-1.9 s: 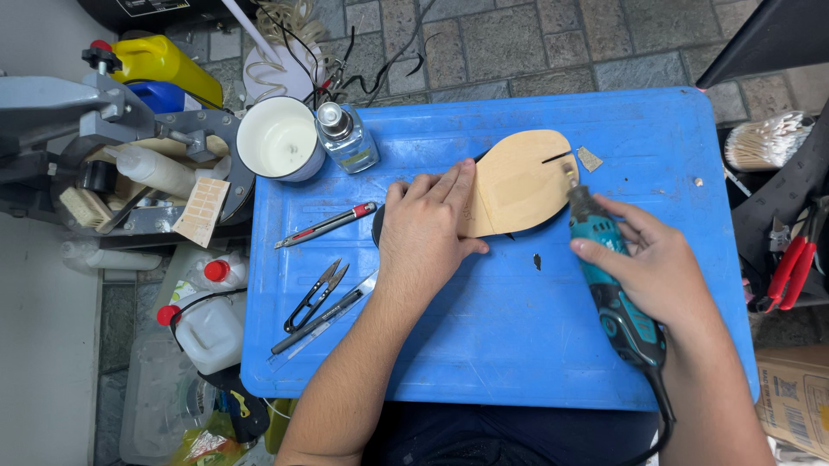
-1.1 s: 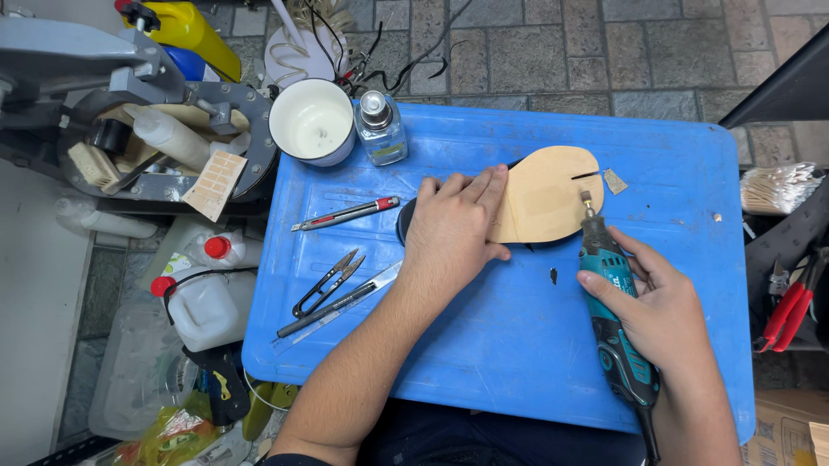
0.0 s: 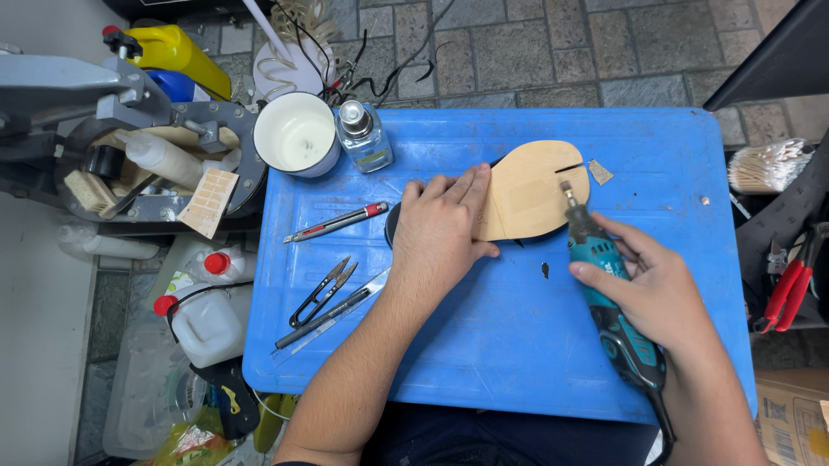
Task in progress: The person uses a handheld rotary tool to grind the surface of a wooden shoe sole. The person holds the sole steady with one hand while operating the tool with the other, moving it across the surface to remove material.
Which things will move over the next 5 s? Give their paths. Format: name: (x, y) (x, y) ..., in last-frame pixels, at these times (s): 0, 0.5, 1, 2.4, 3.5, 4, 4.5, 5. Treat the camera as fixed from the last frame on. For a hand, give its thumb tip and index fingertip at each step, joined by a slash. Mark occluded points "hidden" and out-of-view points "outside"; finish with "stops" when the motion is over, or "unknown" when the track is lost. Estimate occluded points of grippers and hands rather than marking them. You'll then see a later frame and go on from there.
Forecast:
teal rotary tool: (609, 293) (614, 287) (608, 298) (606, 299) (642, 305) (647, 314) (650, 296) (645, 302)
left hand: (492, 260)/(480, 163) (493, 260)/(481, 162) (494, 260)/(480, 161) (496, 259)/(482, 160) (460, 251)/(506, 168) (521, 217)/(517, 167) (525, 195)/(518, 170) (527, 192)/(520, 169)
right hand: (579, 269)/(591, 217) (585, 267)/(599, 220) (576, 277)/(590, 226) (573, 279)/(590, 225) (627, 296)/(624, 239) (619, 340)/(600, 269) (615, 315)/(612, 245) (611, 323)/(603, 255)

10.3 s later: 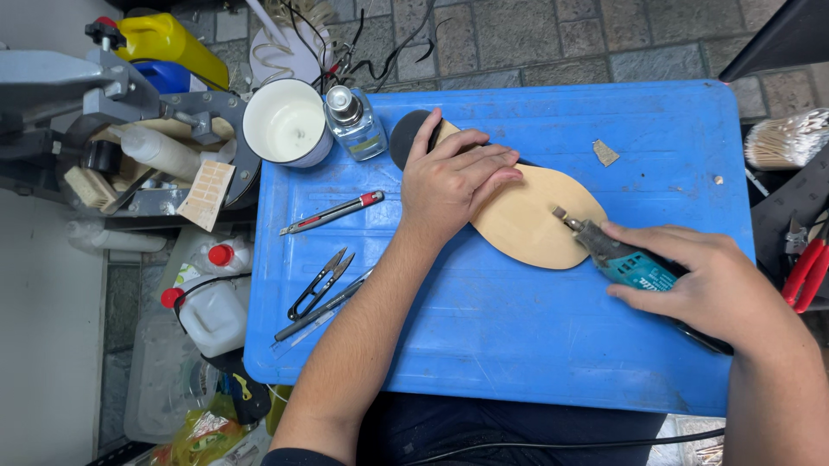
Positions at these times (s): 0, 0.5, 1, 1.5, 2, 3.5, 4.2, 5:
teal rotary tool: (645, 276) (637, 278) (632, 286) (622, 295) (624, 294) (621, 292) (630, 280) (630, 276)
right hand: (607, 294)/(604, 227) (604, 296)/(600, 229) (604, 306)/(593, 238) (594, 318)/(578, 243) (594, 315)/(579, 243) (596, 314)/(579, 244) (599, 294)/(593, 228) (593, 291)/(598, 226)

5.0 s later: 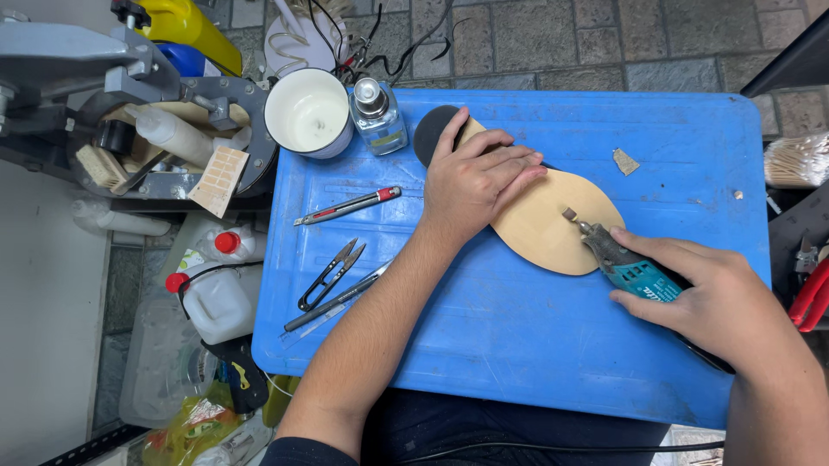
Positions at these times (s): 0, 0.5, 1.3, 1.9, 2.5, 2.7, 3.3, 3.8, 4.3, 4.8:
teal rotary tool: (649, 286) (642, 289) (632, 297) (655, 251) (646, 249) (640, 251) (625, 289) (619, 291) (600, 309) (615, 300)
tan shoe sole with black heel: (521, 193) (518, 196) (521, 196) (521, 189) (526, 182) (519, 182) (518, 177) (522, 164) stops
left hand: (539, 176)/(534, 161) (540, 175)/(535, 161) (542, 175)/(537, 160) (563, 312)/(564, 217) (505, 179)/(449, 114) (507, 152)/(466, 93) (510, 157)/(499, 129) (526, 166)/(506, 119) (513, 159)/(512, 128) (514, 159)/(513, 128)
right hand: (610, 299)/(619, 235) (606, 301)/(609, 236) (603, 316)/(595, 247) (686, 224)/(641, 183) (665, 220)/(630, 185) (658, 221)/(642, 197) (620, 272)/(608, 221) (603, 274)/(599, 230) (580, 297)/(577, 248) (585, 285)/(589, 237)

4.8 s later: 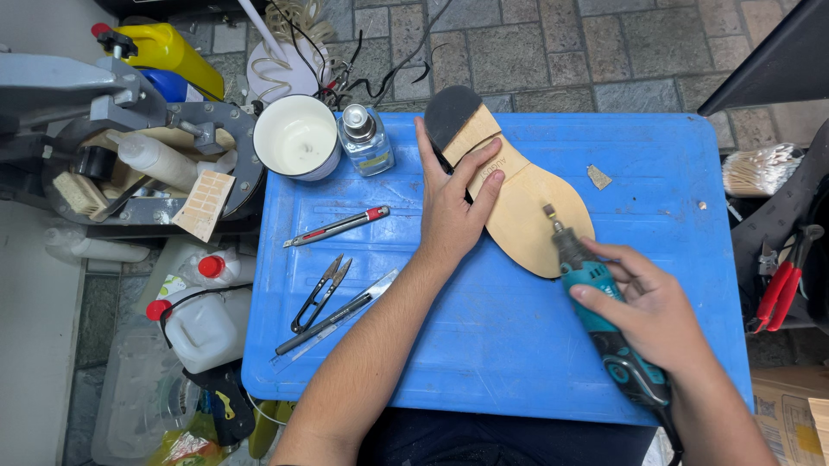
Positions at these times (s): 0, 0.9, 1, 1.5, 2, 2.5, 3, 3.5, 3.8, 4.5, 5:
teal rotary tool: (602, 307) (589, 312) (574, 322) (584, 311) (593, 307) (574, 319) (574, 315) (585, 306) (586, 305) (609, 292) (596, 302)
left hand: (500, 175)/(497, 146) (499, 175)/(497, 146) (500, 174)/(498, 146) (500, 175)/(497, 147) (500, 175)/(497, 147) (499, 175)/(496, 147) (500, 175)/(497, 147) (499, 175)/(496, 149) (499, 177)/(495, 149) (475, 157)/(437, 112) (474, 158)/(477, 147)
right hand: (573, 294)/(575, 247) (563, 301)/(569, 253) (553, 311)/(555, 261) (559, 298)/(566, 249) (563, 296)/(570, 248) (552, 306)/(555, 257) (550, 300)/(555, 251) (554, 293)/(563, 245) (559, 292)/(571, 244) (591, 278)/(587, 227) (566, 289)/(565, 238)

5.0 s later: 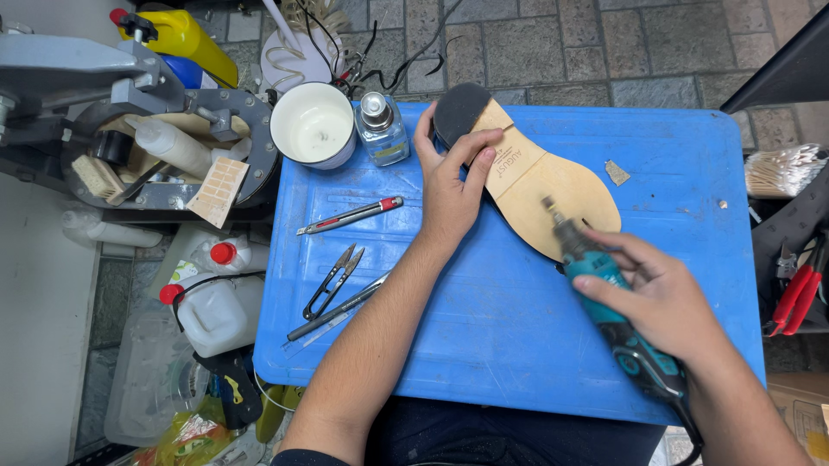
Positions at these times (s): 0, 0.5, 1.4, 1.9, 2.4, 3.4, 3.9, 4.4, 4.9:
teal rotary tool: (611, 299) (603, 304) (597, 303) (605, 301) (613, 293) (594, 301) (599, 290) (599, 291) (591, 297)

